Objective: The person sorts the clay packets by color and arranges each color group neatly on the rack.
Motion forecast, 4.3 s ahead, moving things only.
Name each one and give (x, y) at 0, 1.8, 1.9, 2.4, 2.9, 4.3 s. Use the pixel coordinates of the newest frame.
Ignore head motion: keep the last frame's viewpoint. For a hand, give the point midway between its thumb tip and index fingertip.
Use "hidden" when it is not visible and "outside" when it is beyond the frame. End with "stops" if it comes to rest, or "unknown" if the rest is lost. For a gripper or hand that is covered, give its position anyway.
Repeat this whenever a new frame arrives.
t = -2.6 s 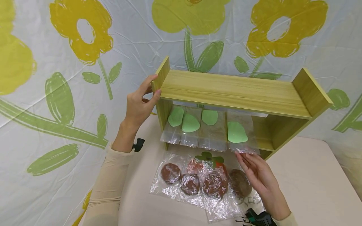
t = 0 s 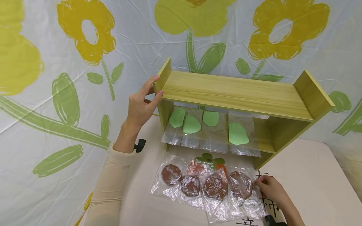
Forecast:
brown clay packet: (242, 185) hidden (238, 186) (243, 182) (245, 143) (190, 66)

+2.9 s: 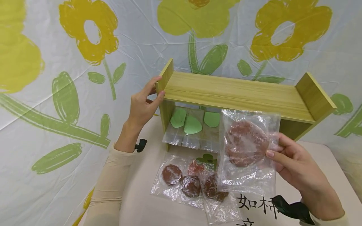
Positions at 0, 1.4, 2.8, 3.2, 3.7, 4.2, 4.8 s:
brown clay packet: (247, 144) (193, 66) (191, 81) stops
right hand: (267, 146) (205, 66) (236, 70) (245, 99) (248, 131) (248, 152) (249, 168)

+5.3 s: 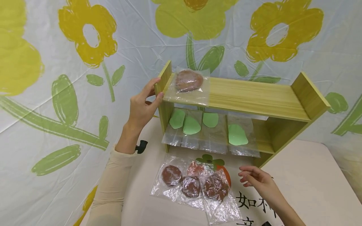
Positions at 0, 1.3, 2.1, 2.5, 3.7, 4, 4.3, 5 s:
right hand: (243, 172) (232, 185) (230, 187) (232, 185) (228, 189) (229, 190) (230, 189) (235, 186)

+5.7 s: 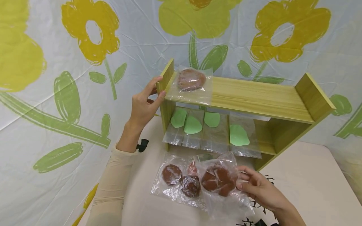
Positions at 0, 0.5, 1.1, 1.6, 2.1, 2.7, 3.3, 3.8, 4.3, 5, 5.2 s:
brown clay packet: (219, 181) (226, 162) (236, 132) (241, 93) (235, 70) (225, 77) (226, 82) stops
right hand: (237, 180) (247, 163) (258, 134) (264, 100) (252, 74) (240, 76) (256, 74) (267, 89) (263, 116) (243, 153) (238, 161)

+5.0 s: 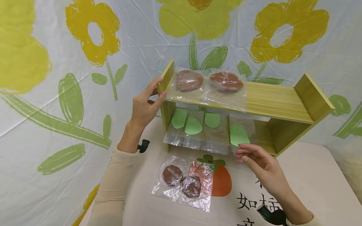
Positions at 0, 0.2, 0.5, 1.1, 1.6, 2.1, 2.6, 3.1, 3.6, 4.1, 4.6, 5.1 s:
brown clay packet: (192, 186) (192, 186) (192, 186) (192, 186) (192, 186) (192, 186) (192, 186) (192, 186) (192, 186) (197, 182) stops
right hand: (243, 153) (239, 161) (229, 172) (221, 169) (218, 166) (215, 168) (214, 170) (212, 169) (210, 178) (212, 171) (208, 180) (209, 181)

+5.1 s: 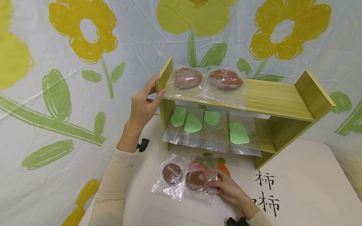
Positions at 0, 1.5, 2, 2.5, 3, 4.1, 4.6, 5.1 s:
brown clay packet: (197, 180) (196, 189) (206, 179) (231, 159) (264, 122) (260, 85) (254, 86) (253, 91)
right hand: (209, 178) (209, 182) (221, 174) (251, 155) (290, 116) (281, 80) (273, 81) (287, 73)

